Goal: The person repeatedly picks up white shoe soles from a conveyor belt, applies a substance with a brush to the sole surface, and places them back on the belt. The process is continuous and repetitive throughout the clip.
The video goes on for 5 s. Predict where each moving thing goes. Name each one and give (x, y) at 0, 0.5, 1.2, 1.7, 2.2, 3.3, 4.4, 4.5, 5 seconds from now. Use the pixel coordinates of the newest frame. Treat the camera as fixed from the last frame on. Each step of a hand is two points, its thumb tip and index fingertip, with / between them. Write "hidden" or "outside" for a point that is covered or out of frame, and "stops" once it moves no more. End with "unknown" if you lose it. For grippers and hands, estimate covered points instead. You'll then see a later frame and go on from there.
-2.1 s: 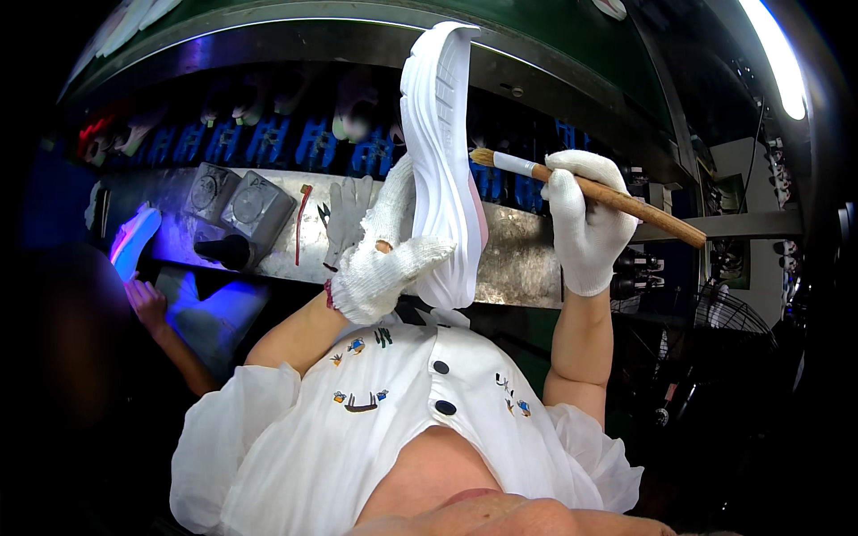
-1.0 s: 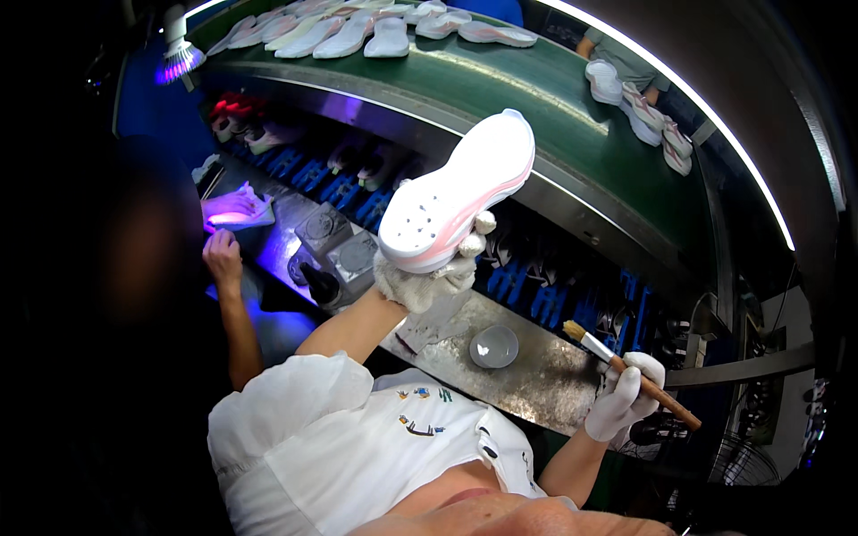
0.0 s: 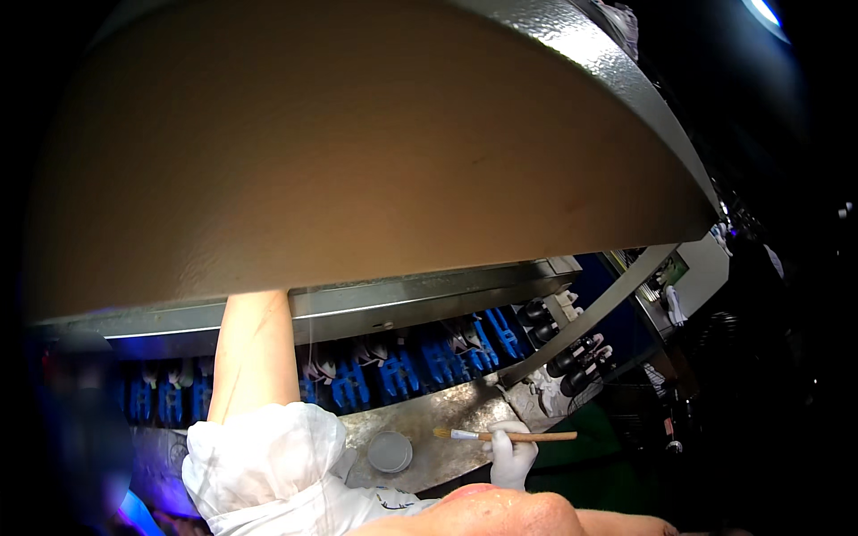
wooden-handled brush: (507, 435) (478, 422) (484, 437) (439, 440) (416, 446) (500, 407) (458, 349) (461, 364) (488, 407)
white sole with pink trim: hidden (219, 215) (206, 239) (214, 263) (228, 298) (315, 421) (365, 451) (364, 450) (322, 459)
left hand: (329, 168)/(321, 150) (221, 251)/(225, 217) (292, 219)/(269, 210) (274, 317)/(266, 295) (229, 275)/(203, 268) (294, 446)/(327, 392) (348, 490)/(384, 442) (337, 485)/(382, 441) (269, 450)/(357, 430)
right hand: (498, 432)/(494, 430) (468, 420)/(463, 417) (476, 436)/(472, 433) (427, 444)/(426, 437) (411, 447)/(410, 440) (501, 401)/(491, 391) (430, 347)/(426, 339) (435, 358)/(430, 347) (498, 402)/(485, 385)

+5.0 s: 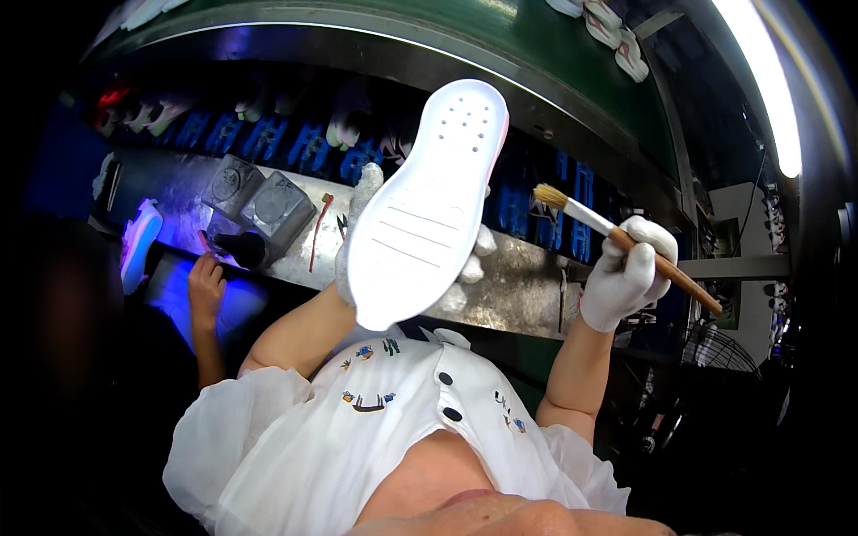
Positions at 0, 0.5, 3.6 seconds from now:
white sole with pink trim: (429, 204) (317, 97) hidden
left hand: (375, 165)/(485, 193) (252, 87)/(386, 78) (481, 158)/(504, 162)
right hand: (643, 242)/(636, 221) (622, 247)/(616, 233) (626, 230)/(625, 214)

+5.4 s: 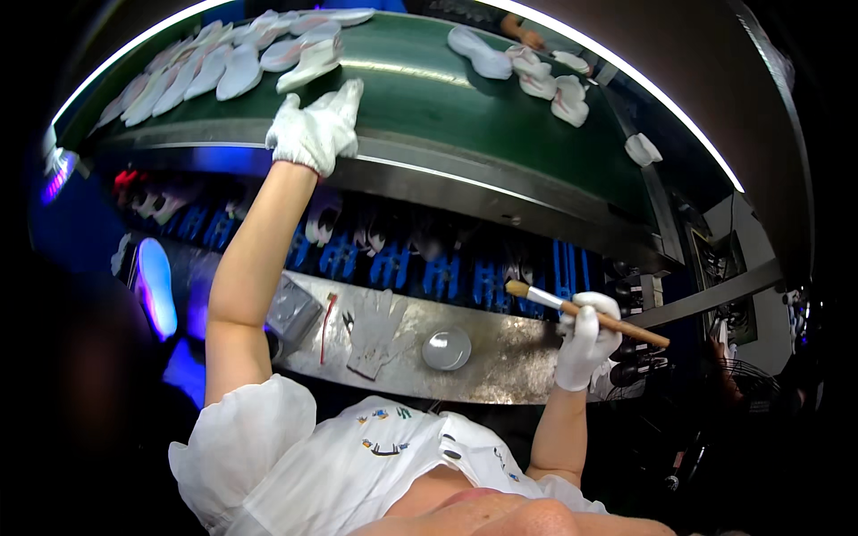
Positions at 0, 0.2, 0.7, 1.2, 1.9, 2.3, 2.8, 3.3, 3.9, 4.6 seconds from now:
wooden-handled brush: (587, 314) (585, 331) (579, 376) (569, 363) (565, 356) (598, 331) (589, 303) (613, 252) (593, 331) (590, 347)
cream-white sole with pink trim: hidden hidden hidden (447, 104) (410, 94) (437, 191) (467, 284) (480, 307) (449, 283) (327, 75)
left hand: (301, 86)/(344, 71) (470, 68)/(471, 77) (553, 88)/(543, 72) (505, 133)/(491, 120) (364, 88)/(428, 87) (419, 204)/(467, 204) (463, 344)/(470, 305) (466, 370)/(473, 323) (406, 285)/(463, 278) (508, 69)/(486, 67)
right hand: (583, 308)/(578, 298) (580, 323)/(578, 316) (580, 370)/(576, 365) (567, 356)/(562, 349) (568, 347)/(560, 342) (600, 323)/(596, 313) (569, 291)/(571, 281) (585, 237)/(586, 231) (587, 323)/(585, 311) (584, 340)/(579, 333)

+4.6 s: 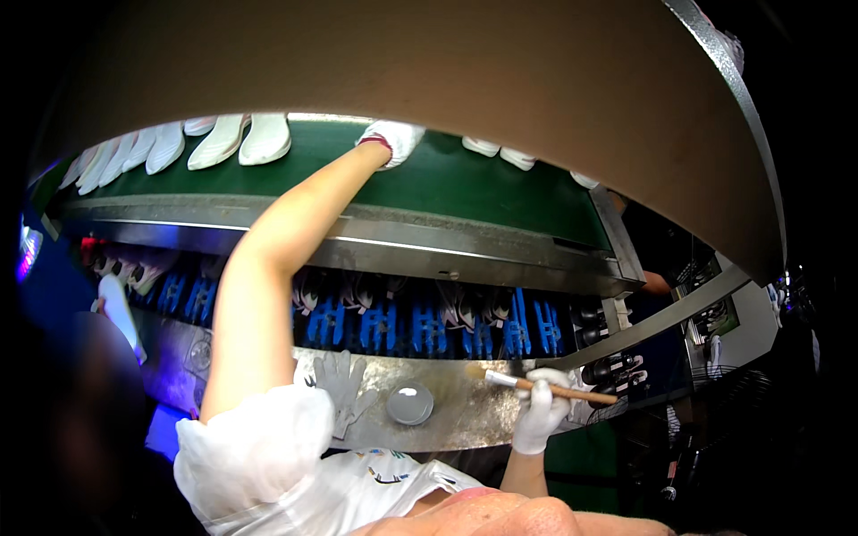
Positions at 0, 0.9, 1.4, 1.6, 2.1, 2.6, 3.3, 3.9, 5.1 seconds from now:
wooden-handled brush: (547, 389) (447, 406) (444, 412) (446, 420) (539, 395) (504, 385) (484, 387) (549, 406) (521, 403)
white sole with pink trim: hidden (277, 244) (322, 229) (335, 240) (388, 310) (392, 332) (385, 336) (327, 295) hidden
left hand: (429, 110)/(410, 110) (249, 279)/(257, 257) (275, 238)/(335, 235) (276, 243)/(356, 243) (378, 360)/(372, 311) (394, 392)/(379, 333) (385, 390)/(376, 333) (250, 320)/(341, 306) (421, 126)/(405, 111)
right hand: (539, 382)/(534, 376) (436, 407)/(438, 400) (433, 409)/(436, 403) (435, 415)/(437, 408) (538, 390)/(533, 376) (484, 378)/(482, 368) (453, 372)/(449, 368) (556, 406)/(549, 384) (515, 397)/(509, 392)

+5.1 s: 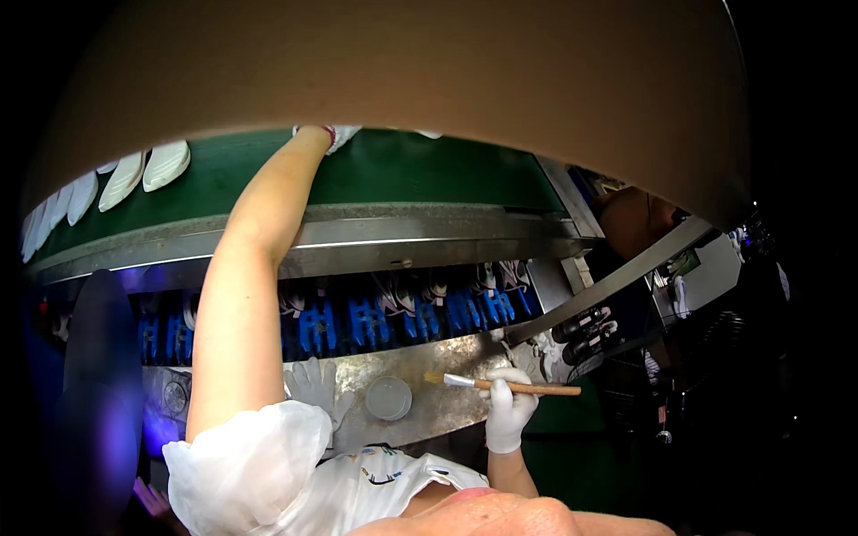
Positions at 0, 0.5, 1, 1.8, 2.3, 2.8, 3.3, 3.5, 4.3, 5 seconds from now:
wooden-handled brush: (504, 386) (484, 394) (502, 411) (524, 381) (522, 362) (532, 334) (538, 317) (527, 330) (521, 368) (537, 381)
cream-white sole with pink trim: hidden (267, 150) (291, 147) (299, 243) (403, 346) (419, 369) (415, 377) (413, 379) (408, 378) (257, 291)
left hand: (360, 109)/(341, 95) (232, 156)/(214, 123) (305, 173)/(303, 149) (255, 286)/(330, 243) (410, 415)/(413, 365) (426, 441)/(421, 385) (409, 441)/(428, 390) (406, 440)/(429, 395) (380, 441)/(425, 403) (189, 346)/(290, 323)
right hand: (498, 381)/(490, 376) (470, 390)/(468, 383) (484, 406)/(483, 399) (521, 374)/(514, 366) (514, 355)/(506, 343) (507, 325)/(505, 320) (523, 307)/(517, 297) (503, 323)/(502, 313) (497, 358)/(494, 352) (541, 378)/(529, 363)

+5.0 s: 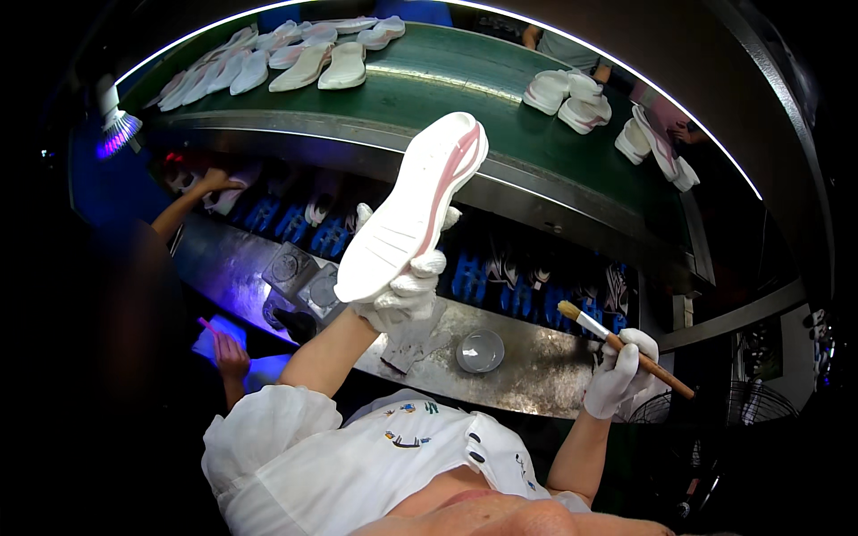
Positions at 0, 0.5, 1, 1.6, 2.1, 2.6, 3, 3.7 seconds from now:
wooden-handled brush: (626, 348) (557, 250) (598, 321) (589, 352) (576, 358) (573, 351) (616, 329) (611, 288)
cream-white sole with pink trim: (412, 208) (457, 275) (378, 65) stops
cream-white sole with pink trim: (546, 91) (546, 91) (546, 91) (491, 112) (473, 103) (425, 98) (482, 232) (489, 300)
left hand: (360, 202)/(460, 214) (415, 249)/(495, 284) (487, 89)/(495, 93) (447, 119)/(436, 93) (521, 140)/(515, 132) (385, 96)/(435, 72) (453, 242)/(506, 247) (463, 357)/(486, 312)
right hand: (631, 346)/(624, 331) (539, 240)/(549, 226) (582, 318)/(592, 303) (590, 352)/(589, 329) (578, 355)/(575, 332) (578, 346)/(574, 330) (618, 321)/(616, 310) (591, 274)/(591, 269)

